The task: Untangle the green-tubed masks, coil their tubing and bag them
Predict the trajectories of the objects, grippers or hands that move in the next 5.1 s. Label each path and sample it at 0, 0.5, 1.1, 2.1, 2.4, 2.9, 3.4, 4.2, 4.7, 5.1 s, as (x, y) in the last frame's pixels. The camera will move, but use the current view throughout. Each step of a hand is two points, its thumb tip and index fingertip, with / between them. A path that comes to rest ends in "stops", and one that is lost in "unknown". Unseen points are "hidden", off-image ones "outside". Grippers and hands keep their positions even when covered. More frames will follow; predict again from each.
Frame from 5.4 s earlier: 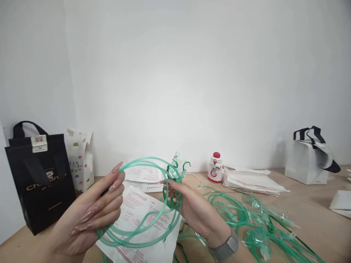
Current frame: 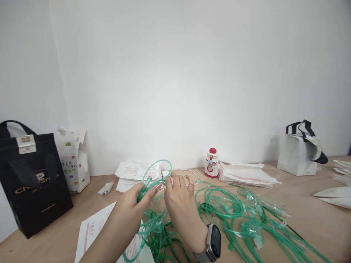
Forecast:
oxygen mask with green tubing: (154, 205) (153, 204) (152, 210) (155, 226) (158, 226) (157, 228) (160, 223) (157, 200) (144, 241) (159, 228)
left hand: (157, 185)/(151, 202) (157, 185)/(148, 203) (148, 178)/(140, 199) (154, 179)/(152, 200) (156, 183)/(156, 208) (154, 181)/(151, 217) (165, 191)/(160, 216) (133, 164)/(135, 191) (97, 192)/(93, 232) (135, 204)/(132, 218)
right hand: (173, 189)/(167, 182) (168, 188)/(166, 182) (165, 179)/(169, 190) (163, 192)/(164, 199) (162, 193)/(158, 206) (161, 185)/(163, 196) (167, 176)/(167, 188) unknown

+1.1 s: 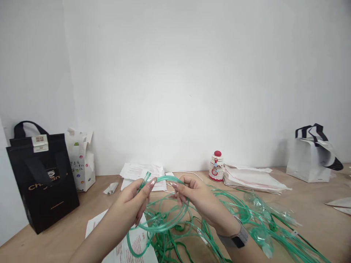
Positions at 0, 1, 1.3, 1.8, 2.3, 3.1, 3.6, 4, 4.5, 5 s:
oxygen mask with green tubing: (159, 212) (162, 228) (165, 227) (164, 229) (167, 225) (165, 201) (152, 242) (164, 230) (158, 229) (164, 220)
left hand: (155, 180)/(146, 200) (161, 181)/(158, 201) (163, 184)/(162, 210) (161, 183)/(158, 219) (172, 192)/(167, 217) (142, 165)/(143, 192) (109, 191)/(105, 229) (141, 205)/(137, 219) (138, 207)/(141, 224) (175, 249)/(176, 230)
right hand: (171, 181)/(175, 192) (170, 194)/(170, 201) (169, 195)/(165, 208) (168, 187)/(170, 198) (174, 178)/(173, 191) unknown

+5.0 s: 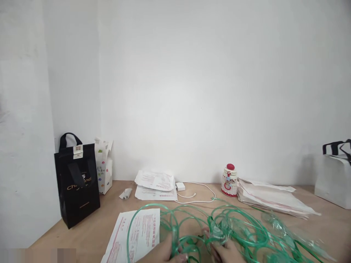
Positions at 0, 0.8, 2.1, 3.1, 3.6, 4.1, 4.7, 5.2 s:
oxygen mask with green tubing: (178, 232) (175, 213) (181, 213) (174, 215) (174, 215) (175, 225) (177, 207) (171, 208)
left hand: (191, 261)/(191, 243) (171, 222)/(168, 224) (172, 238)/(167, 230) (157, 175)/(164, 174) (171, 201)/(161, 179) unknown
right hand: (205, 235)/(207, 243) (192, 197)/(194, 205) (176, 193)/(170, 189) (177, 196)/(187, 203) (175, 194)/(182, 200) (178, 209)/(174, 211) (188, 180)/(184, 182) (185, 188)/(186, 193)

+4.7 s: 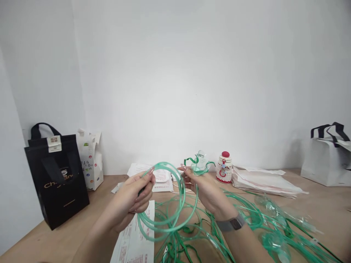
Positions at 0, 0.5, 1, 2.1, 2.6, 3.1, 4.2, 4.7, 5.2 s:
oxygen mask with green tubing: (171, 196) (165, 198) (164, 203) (173, 209) (209, 188) (208, 186) (199, 178) (179, 186) (182, 188)
white pouch with red print: (134, 235) (134, 235) (134, 235) (134, 235) hidden hidden (113, 212) (138, 238) (142, 218)
left hand: (153, 170)/(154, 185) (161, 180)/(156, 192) (169, 185)/(153, 202) (147, 200)/(147, 191) unknown
right hand: (183, 166)/(179, 169) (180, 176)/(182, 181) (175, 192)/(165, 186) (172, 196)/(171, 190) (209, 172)/(213, 179) (209, 170)/(201, 156) (201, 164)/(211, 173) (183, 175)/(186, 176) (184, 178)/(194, 178)

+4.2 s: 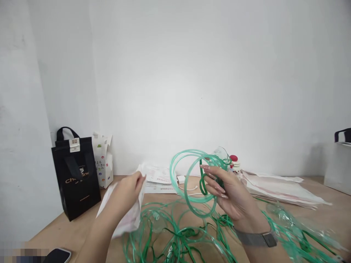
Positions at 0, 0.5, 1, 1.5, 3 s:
oxygen mask with green tubing: (201, 179) (183, 187) (186, 189) (188, 186) (178, 187)
white pouch with red print: (123, 205) (143, 229) (146, 212) (127, 217) (151, 186)
left hand: (145, 177)/(140, 187) (163, 186)/(162, 194) (159, 182)/(158, 191) (165, 185)/(165, 195) (166, 180)/(171, 186)
right hand: (203, 166)/(212, 175) (187, 176)/(189, 178) (188, 179)/(198, 180) (187, 181)/(189, 169) (177, 196)/(171, 176)

